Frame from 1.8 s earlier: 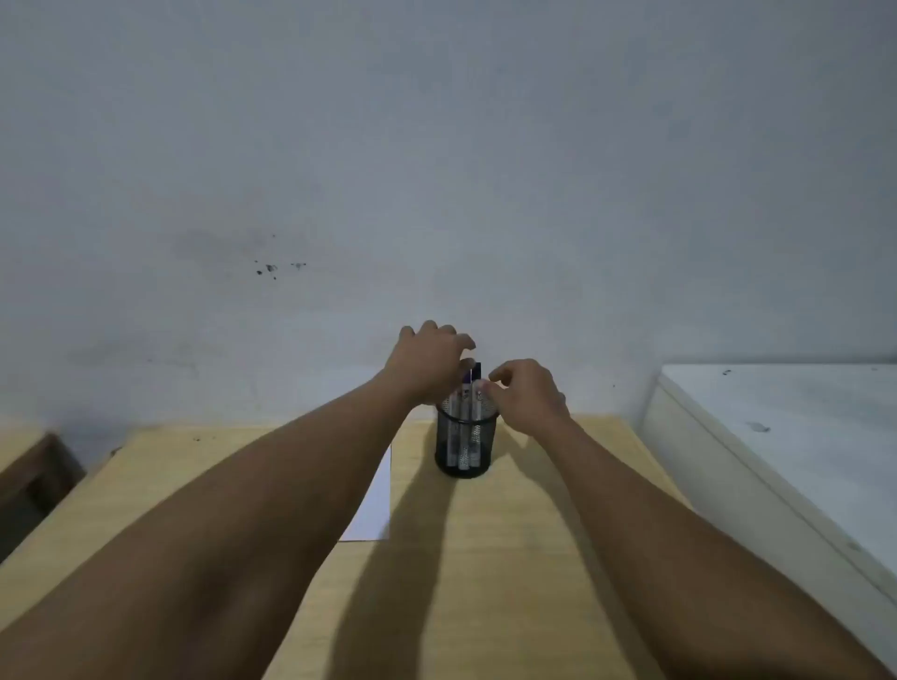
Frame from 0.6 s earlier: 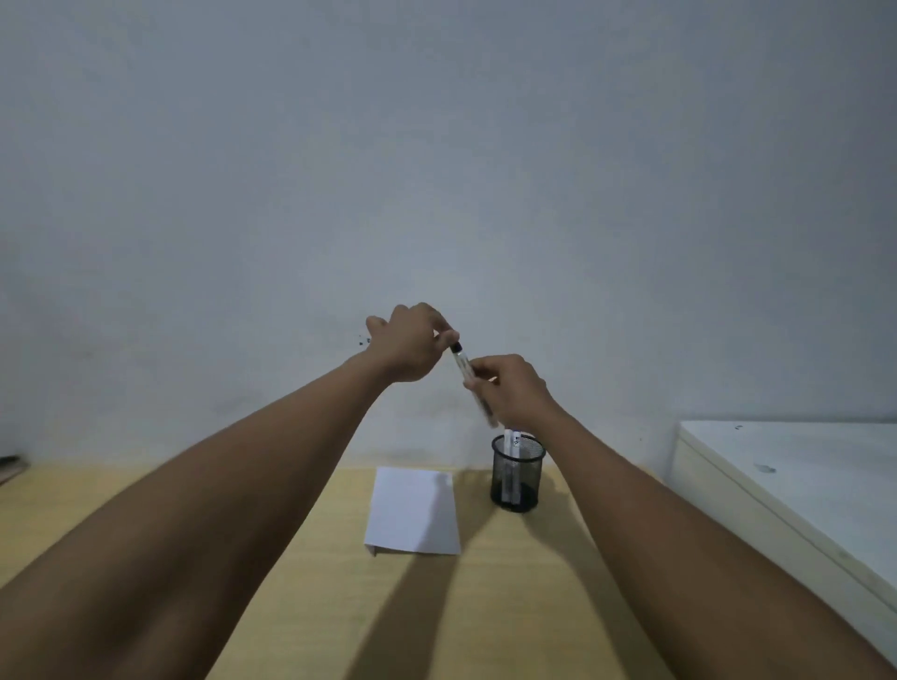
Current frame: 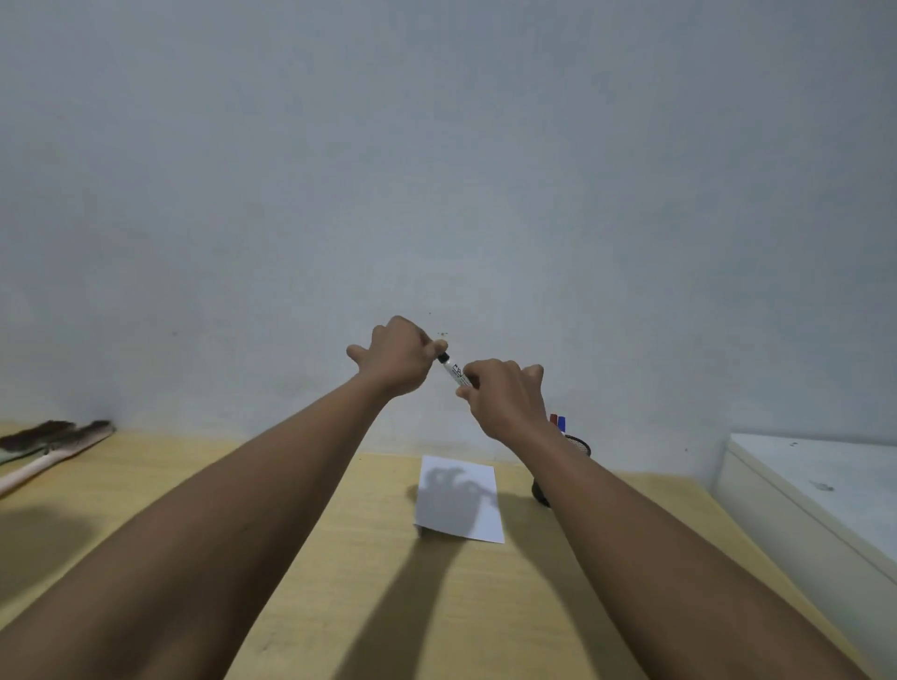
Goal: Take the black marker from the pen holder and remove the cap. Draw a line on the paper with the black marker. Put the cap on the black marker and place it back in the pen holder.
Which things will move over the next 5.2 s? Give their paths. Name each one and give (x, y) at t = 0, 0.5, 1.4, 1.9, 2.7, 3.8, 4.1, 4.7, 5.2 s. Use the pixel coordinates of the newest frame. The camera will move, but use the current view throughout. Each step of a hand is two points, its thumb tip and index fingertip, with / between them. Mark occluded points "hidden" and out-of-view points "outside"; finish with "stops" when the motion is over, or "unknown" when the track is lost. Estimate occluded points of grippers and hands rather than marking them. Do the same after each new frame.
black marker: (461, 377) (469, 418) (457, 434) (460, 442) (457, 444) (538, 392) (587, 369) (584, 374) (585, 408)
black marker cap: (442, 356) (430, 405) (432, 501) (430, 499) (430, 499) (476, 413) (525, 382) (558, 363) (590, 374)
left hand: (441, 338)/(439, 359) (430, 388)/(425, 412) (426, 485)/(427, 495) (424, 480)/(426, 488) (425, 481)/(424, 490) (472, 414)/(475, 411) (519, 382)/(523, 382) (560, 361)/(556, 358) (574, 373)/(560, 364)
right hand: (470, 382)/(477, 397) (471, 425)/(466, 410) (442, 449)/(442, 448) (439, 455)/(440, 466) (437, 459)/(439, 469) (511, 396)/(508, 399) (556, 369)/(549, 376) (582, 354)/(614, 364) (578, 390)/(580, 386)

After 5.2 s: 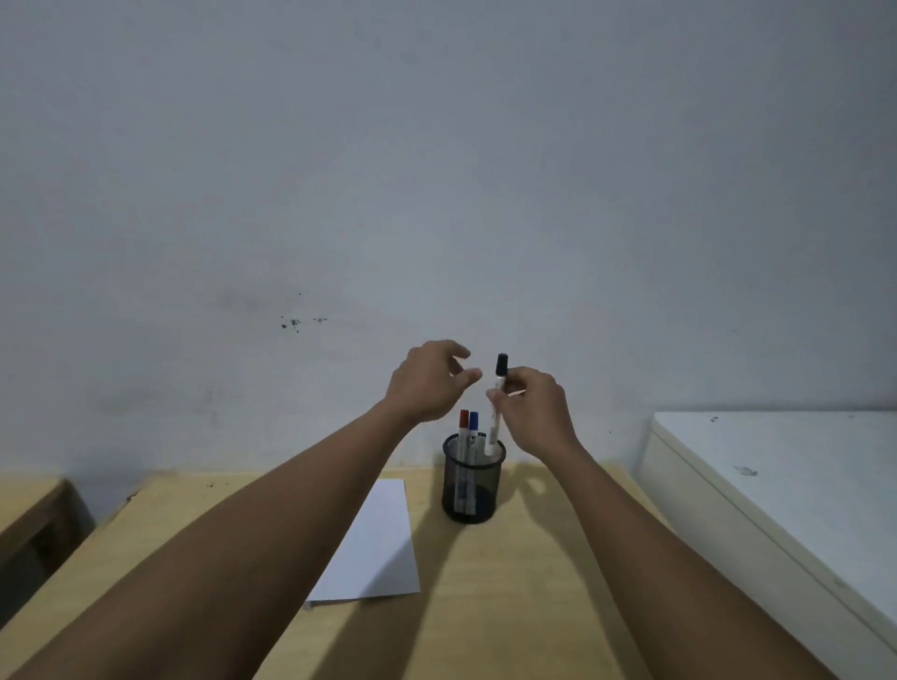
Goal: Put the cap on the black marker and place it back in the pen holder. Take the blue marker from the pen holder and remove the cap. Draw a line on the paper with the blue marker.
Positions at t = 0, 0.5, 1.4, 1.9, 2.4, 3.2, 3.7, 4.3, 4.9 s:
black marker: (496, 407) (483, 456) (479, 463) stops
blue marker: (471, 461) (473, 459) (472, 318) (455, 305) (413, 330) (355, 445) (355, 455) stops
black marker cap: (502, 365) (487, 414) (481, 418) stops
blue marker cap: (474, 419) (479, 417) (441, 288) (381, 308) (338, 349) (313, 473) (304, 521) stops
left hand: (482, 366)/(467, 352) (478, 418)/(476, 415) (438, 279)/(439, 277) (381, 300)/(387, 309) (342, 345)/(345, 357) (304, 514)/(315, 520) (304, 521)/(305, 528) stops
right hand: (488, 385)/(490, 379) (485, 421)/(480, 404) (491, 336)/(490, 334) (411, 286)/(410, 308) (368, 321)/(367, 334) (328, 459)/(331, 463) (332, 475)/(336, 478) stops

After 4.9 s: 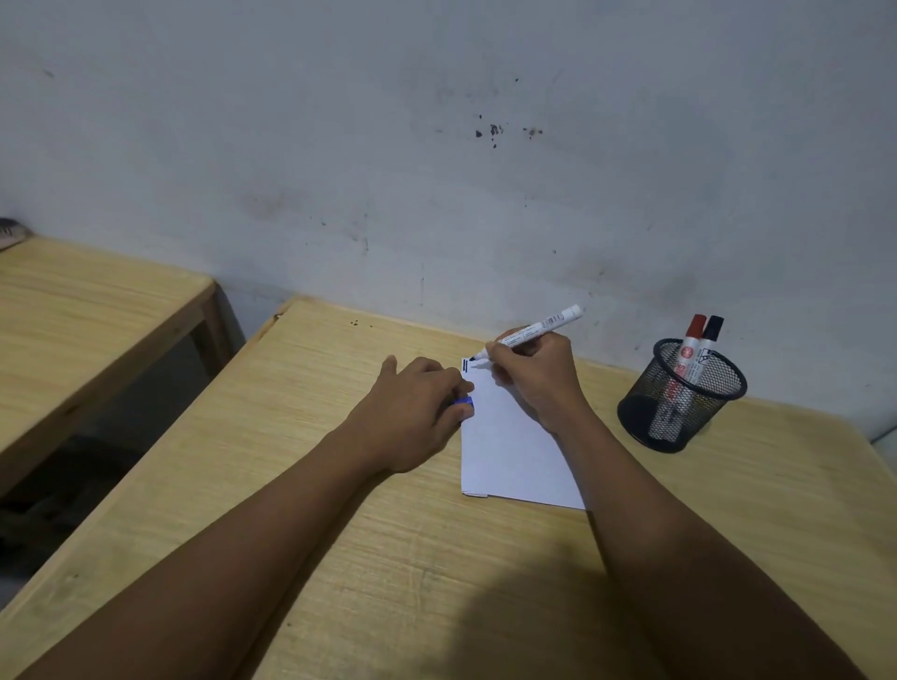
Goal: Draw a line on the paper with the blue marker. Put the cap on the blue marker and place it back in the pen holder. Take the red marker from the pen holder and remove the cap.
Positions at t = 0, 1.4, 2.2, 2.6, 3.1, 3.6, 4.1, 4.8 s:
blue marker: (527, 334) outside (772, 318) (711, 352) (668, 382) stops
red marker: (677, 376) (677, 376) (677, 376) (674, 379) (695, 319) outside outside (767, 273)
blue marker cap: (464, 401) outside (808, 253) (741, 301) (692, 321) stops
red marker cap: (697, 325) (697, 325) (697, 325) (698, 294) (701, 247) (842, 161) (830, 214) (619, 287)
left hand: (467, 400)/(463, 402) outside (775, 273)/(737, 259) (707, 331)/(693, 318) (714, 252)/(711, 247) (872, 146)/(814, 164) (857, 191)/(714, 228) (625, 270)/(591, 331)
right hand: (491, 349)/(494, 355) outside (801, 280)/(827, 254) (727, 327)/(751, 278) (713, 332)/(715, 288) outside outside/(871, 213) (663, 260)/(647, 269)

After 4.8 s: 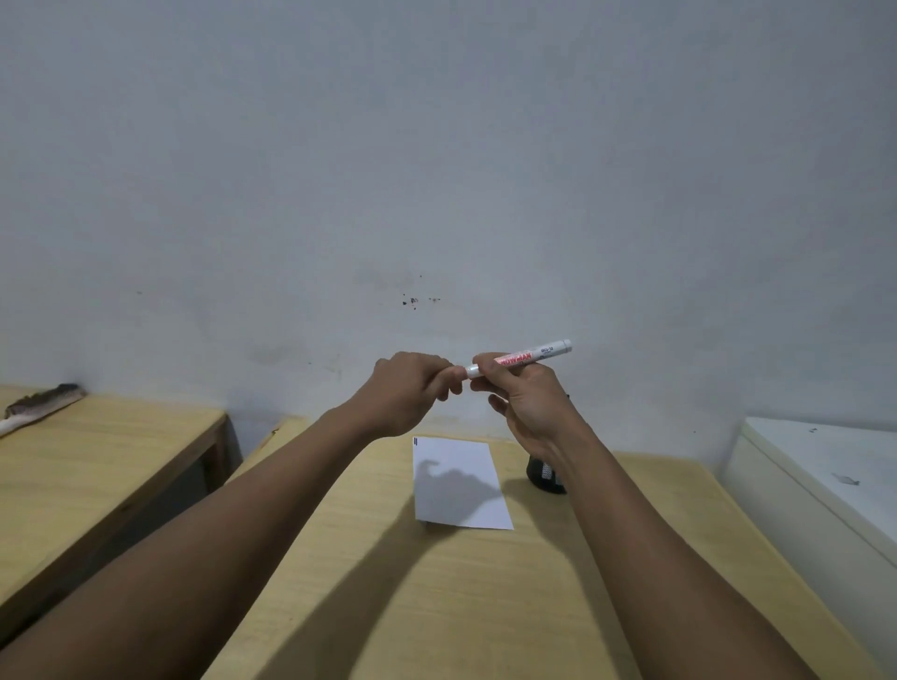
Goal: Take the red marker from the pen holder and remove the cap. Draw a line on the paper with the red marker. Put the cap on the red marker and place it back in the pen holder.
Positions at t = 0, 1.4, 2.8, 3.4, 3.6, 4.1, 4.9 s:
red marker: (517, 359) (448, 415) (458, 402) (546, 355) (594, 334) (648, 310) (579, 378)
red marker cap: (460, 373) (413, 472) (413, 471) (466, 385) (507, 350) (541, 325) (558, 332)
left hand: (460, 365)/(455, 397) (414, 467)/(415, 463) (412, 469)/(413, 465) (475, 385)/(471, 388) (523, 354)/(513, 354) (549, 333)/(540, 332) (564, 340)/(564, 326)
right hand: (478, 358)/(472, 364) (427, 429)/(430, 434) (437, 411)/(435, 418) (511, 359)/(512, 355) (548, 332)/(540, 337) (576, 310)/(564, 316) (558, 348)/(564, 356)

